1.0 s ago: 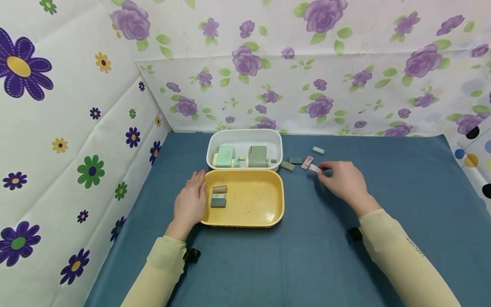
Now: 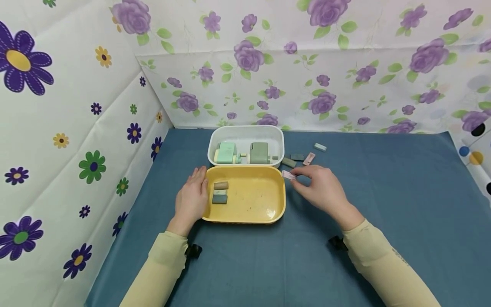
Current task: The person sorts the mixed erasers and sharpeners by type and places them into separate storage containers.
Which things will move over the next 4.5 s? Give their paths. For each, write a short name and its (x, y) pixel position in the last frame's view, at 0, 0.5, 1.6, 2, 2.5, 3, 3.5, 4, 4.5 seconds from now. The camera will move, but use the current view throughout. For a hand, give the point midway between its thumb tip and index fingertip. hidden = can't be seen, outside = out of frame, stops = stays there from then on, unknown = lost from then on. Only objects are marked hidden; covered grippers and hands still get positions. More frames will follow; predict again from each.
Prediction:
pale pink eraser: (289, 175) (274, 183) (250, 193) (242, 197) (237, 199) stops
right hand: (287, 177) (271, 184) (248, 194) (240, 197) (237, 198) (235, 197) (235, 197) (235, 198) (233, 190)

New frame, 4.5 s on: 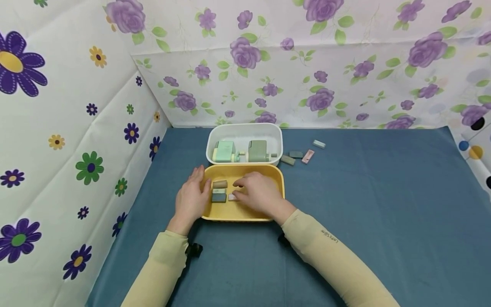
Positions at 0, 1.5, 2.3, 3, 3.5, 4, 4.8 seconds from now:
right hand: (231, 189) (264, 178) (267, 185) (272, 178) (286, 169) (310, 156) (314, 145)

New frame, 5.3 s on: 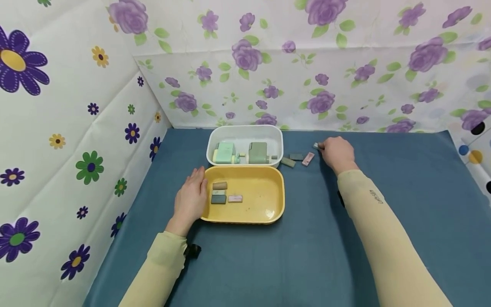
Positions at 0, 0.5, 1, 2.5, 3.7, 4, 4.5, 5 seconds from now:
light blue eraser: (317, 146) (317, 145) (317, 146) (320, 149) (314, 149) (301, 154) (280, 167) (258, 179)
right hand: (315, 147) (316, 147) (316, 148) (317, 149) (312, 148) (299, 153) (278, 167) (256, 180)

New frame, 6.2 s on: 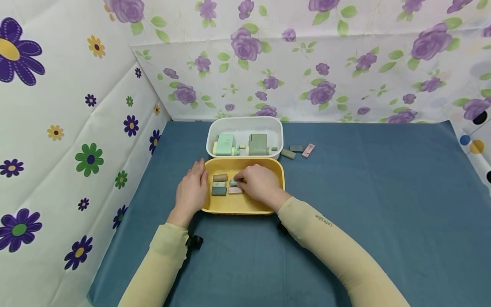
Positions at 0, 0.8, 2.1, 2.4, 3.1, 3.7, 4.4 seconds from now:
right hand: (233, 181) (231, 183) (230, 181) (230, 180) (229, 174) (247, 163) (290, 145)

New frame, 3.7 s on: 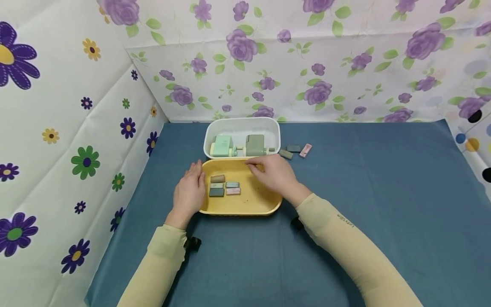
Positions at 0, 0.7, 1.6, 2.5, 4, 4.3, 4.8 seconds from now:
pink patterned eraser: (305, 150) (305, 150) (303, 152) (302, 152) (304, 156) (303, 156) (290, 156)
right hand: (244, 164) (287, 145) (304, 152) (302, 149) (303, 155) (301, 156) (288, 159)

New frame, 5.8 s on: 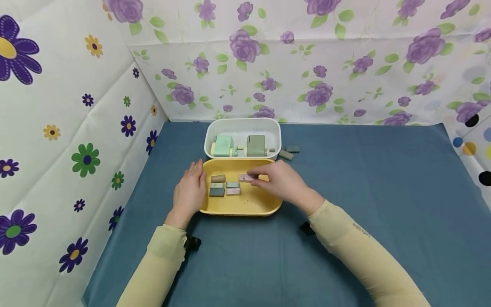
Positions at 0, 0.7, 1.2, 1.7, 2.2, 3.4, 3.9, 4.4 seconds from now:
pink patterned eraser: (247, 177) (237, 179) (233, 179) (233, 178) (233, 178) (237, 179) stops
right hand: (246, 179) (234, 178) (231, 178) (231, 178) (231, 176) (283, 157) stops

